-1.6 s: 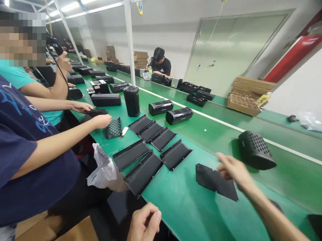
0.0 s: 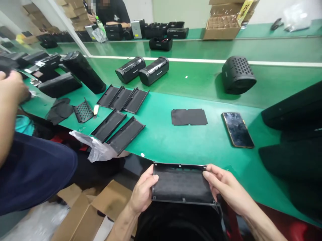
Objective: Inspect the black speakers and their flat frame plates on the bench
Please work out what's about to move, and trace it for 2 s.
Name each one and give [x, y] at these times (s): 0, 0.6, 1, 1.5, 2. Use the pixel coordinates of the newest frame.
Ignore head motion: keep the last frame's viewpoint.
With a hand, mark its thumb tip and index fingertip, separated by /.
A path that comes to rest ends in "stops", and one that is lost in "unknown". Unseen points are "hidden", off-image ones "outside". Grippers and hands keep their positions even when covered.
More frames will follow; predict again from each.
left hand: [160, 175]/[166, 163] [160, 181]/[167, 165] [160, 182]/[167, 164] [159, 182]/[166, 164] [158, 184]/[163, 166]
right hand: [202, 170]/[204, 175] [200, 173]/[202, 176] [199, 172]/[203, 176] [199, 172]/[202, 176] [199, 174]/[200, 170]

